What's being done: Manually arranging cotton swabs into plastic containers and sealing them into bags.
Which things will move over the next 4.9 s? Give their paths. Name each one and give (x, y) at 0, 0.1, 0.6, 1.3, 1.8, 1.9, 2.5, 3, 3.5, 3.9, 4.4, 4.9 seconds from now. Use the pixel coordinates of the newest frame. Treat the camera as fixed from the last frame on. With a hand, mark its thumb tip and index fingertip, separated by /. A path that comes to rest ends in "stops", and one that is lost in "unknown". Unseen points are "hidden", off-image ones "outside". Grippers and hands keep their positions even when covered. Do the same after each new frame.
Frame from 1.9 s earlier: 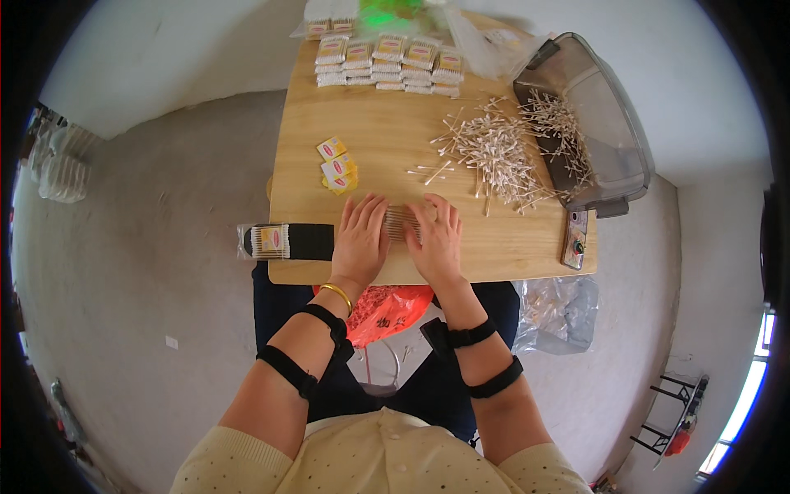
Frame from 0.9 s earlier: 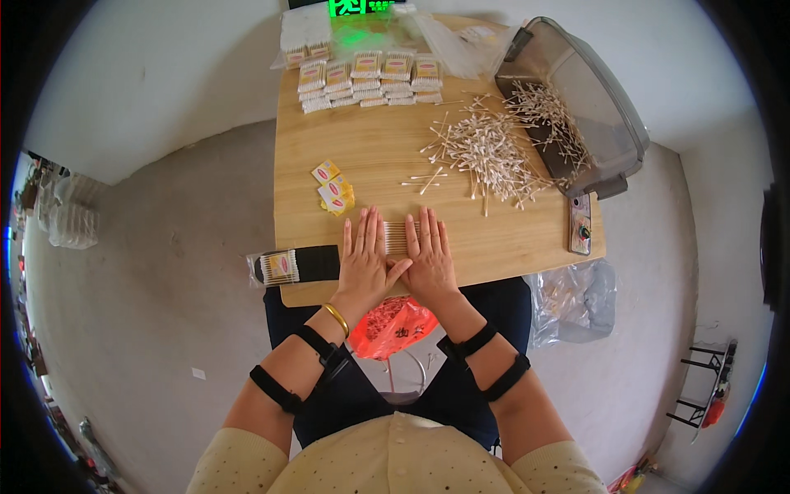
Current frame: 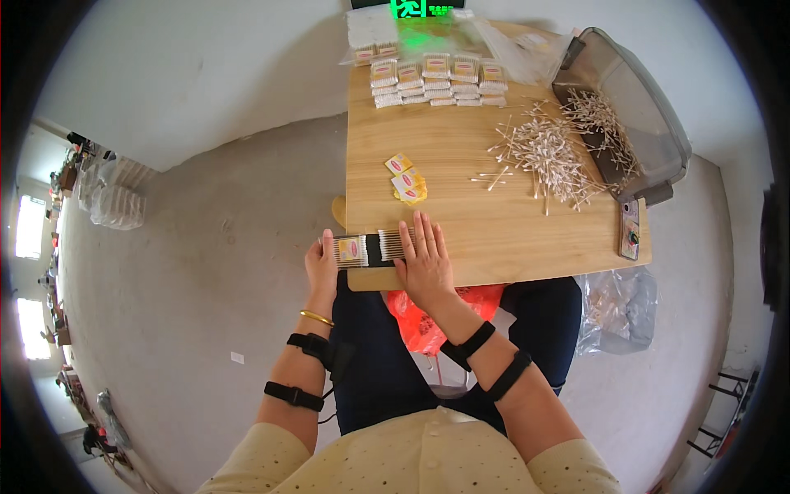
bunch of cotton swabs: (394, 245) (383, 247) (370, 251) hidden hidden hidden hidden hidden hidden hidden hidden hidden
bunch of cotton swabs: hidden hidden hidden hidden hidden hidden (499, 189) (482, 195) (497, 203) (489, 214) stops
left hand: (322, 230)/(331, 252) (322, 231)/(330, 248) (324, 233)/(334, 244) (321, 233)/(322, 249) (409, 226)/(400, 207) (446, 234)/(435, 209) (491, 210)/(483, 175) (481, 232)/(479, 193) (483, 229)/(486, 192) (478, 251)/(479, 214) (479, 249)/(479, 210) (485, 249)/(477, 208)
right hand: (392, 260)/(401, 221) (386, 262)/(393, 224) (360, 271)/(370, 229) (344, 281)/(369, 230) (502, 186)/(495, 164) (497, 184)/(492, 173) (504, 188)/(504, 181) (483, 179)/(484, 177) (526, 197)/(533, 195) (492, 207)/(496, 206) (495, 168)/(494, 159) (458, 175)/(459, 172)

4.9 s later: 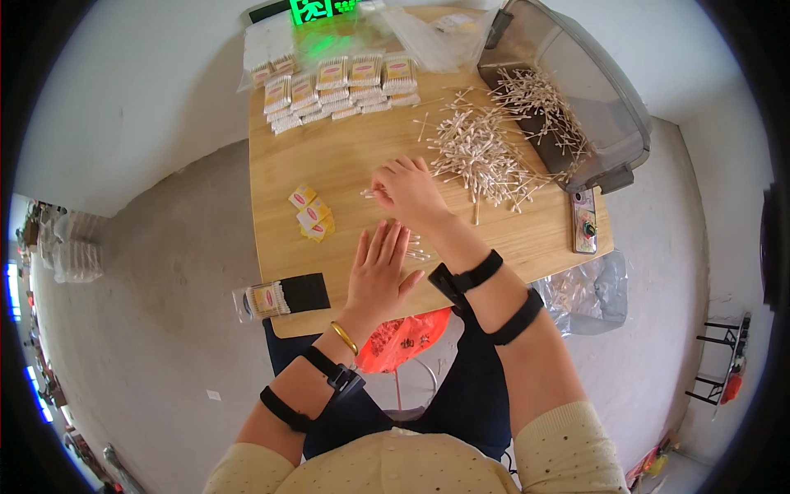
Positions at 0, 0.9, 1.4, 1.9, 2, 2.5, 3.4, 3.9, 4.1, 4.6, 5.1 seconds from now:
left hand: (419, 272)/(404, 228) (400, 218)/(402, 183) (383, 217)/(381, 213) (391, 211)/(389, 206) (399, 208)/(397, 202) (396, 213)/(396, 207) (364, 218)/(365, 213) (373, 219)/(373, 213) (376, 224)/(375, 204) (415, 245)/(400, 195) (408, 261)/(394, 213)
right hand: (380, 194)/(380, 189) (453, 190)/(454, 185) (442, 211)/(443, 205) (428, 231)/(428, 221) (422, 225)/(423, 211) (403, 229)/(408, 221) (411, 209)/(415, 203) (406, 208)/(410, 203) (416, 199)/(418, 196) (442, 188)/(429, 185) (422, 202)/(406, 193)

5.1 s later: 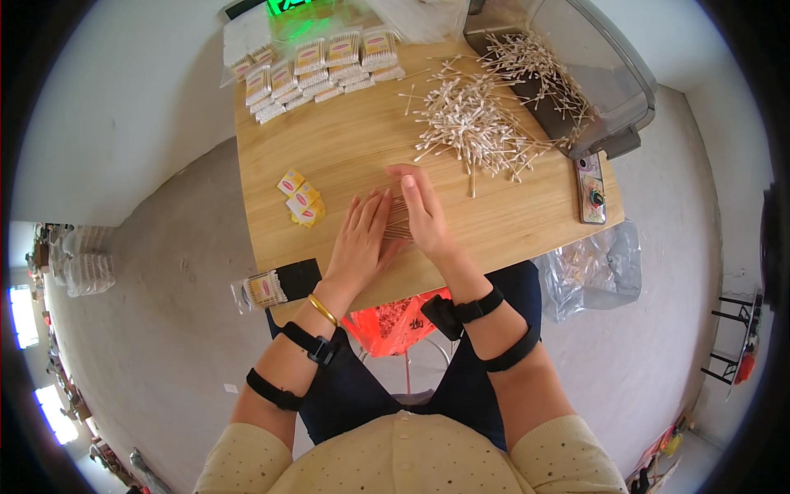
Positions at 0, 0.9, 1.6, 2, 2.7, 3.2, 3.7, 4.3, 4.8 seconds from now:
left hand: (403, 241)/(385, 192) (399, 282)/(389, 228) (382, 213)/(356, 177) (377, 210)/(366, 171) (352, 234)/(353, 202) (354, 236)/(354, 206) stops
right hand: (410, 177)/(394, 170) (443, 214)/(429, 204) (416, 185)/(407, 172) (426, 216)/(428, 192) (406, 260)/(396, 232) (401, 257)/(391, 230) (400, 243)/(391, 220) (400, 233)/(393, 217) (399, 225)/(395, 209)

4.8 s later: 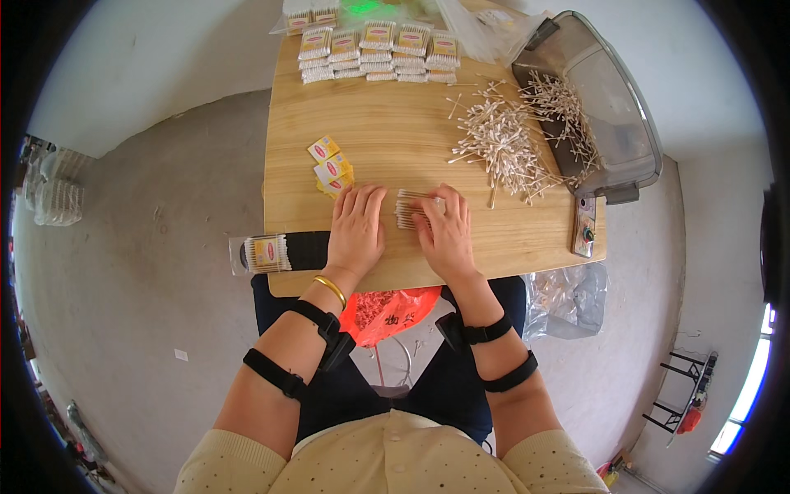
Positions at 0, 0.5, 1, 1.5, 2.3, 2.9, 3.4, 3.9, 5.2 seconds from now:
bunch of cotton swabs: (416, 210) (415, 212) (413, 212) (406, 210) (311, 243) (302, 244) (295, 246) hidden hidden
left hand: (374, 219)/(383, 189) (375, 220)/(383, 189) (419, 240)/(389, 185) (418, 238)/(384, 186) (250, 220)/(260, 236) (245, 220)/(261, 225) (239, 219)/(254, 245) (230, 226)/(235, 231) (387, 251)/(386, 221)
right hand: (418, 218)/(418, 201) (419, 207)/(418, 190) (407, 235)/(433, 189) (397, 233)/(423, 188) (309, 262)/(320, 218) (294, 263)/(302, 221) (300, 273)/(324, 219) (275, 270)/(298, 218) (452, 166)/(456, 159)

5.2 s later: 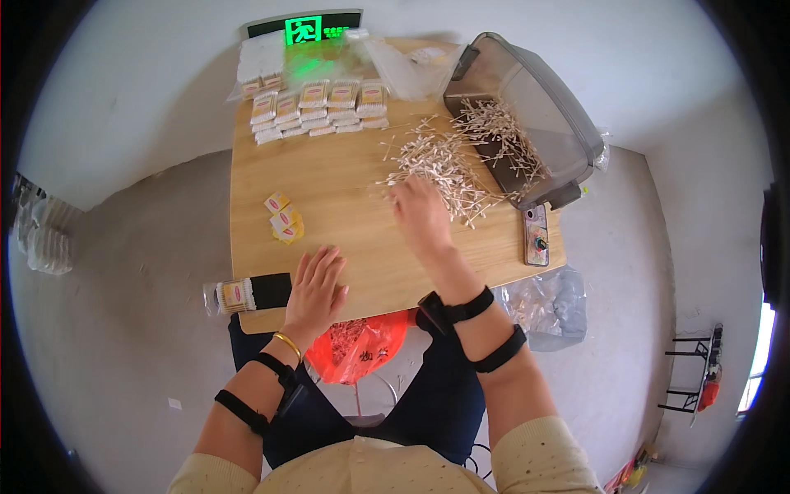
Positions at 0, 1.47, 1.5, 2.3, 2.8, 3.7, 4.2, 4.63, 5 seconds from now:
left hand: (344, 287)/(340, 260) (346, 222)/(338, 218) (343, 221)/(336, 217) (360, 274)/(358, 267) (377, 289)/(366, 248) stops
right hand: (393, 203)/(395, 196) (374, 250)/(379, 242) (372, 250)/(377, 240) (377, 248)/(378, 242) (377, 222)/(377, 218) (359, 235)/(364, 231) (384, 221)/(385, 214) (361, 212)/(363, 207) (391, 169)/(384, 171)

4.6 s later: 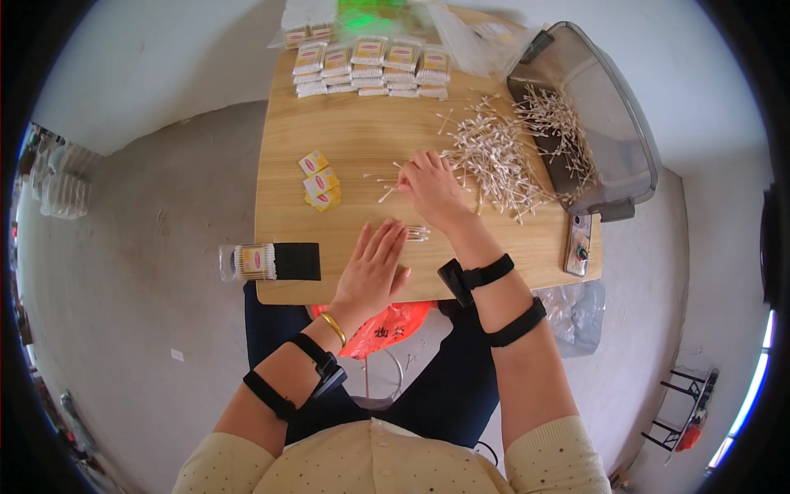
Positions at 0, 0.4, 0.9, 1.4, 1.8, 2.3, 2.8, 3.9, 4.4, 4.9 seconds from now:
right hand: (402, 185)/(406, 180) (443, 144)/(435, 146) (404, 200)/(407, 193) (390, 191)/(392, 188) (408, 218)/(412, 215) (415, 157)/(417, 156) (393, 191)/(397, 187) (435, 243)/(443, 237) (431, 207)/(433, 204) (411, 206)/(410, 187)

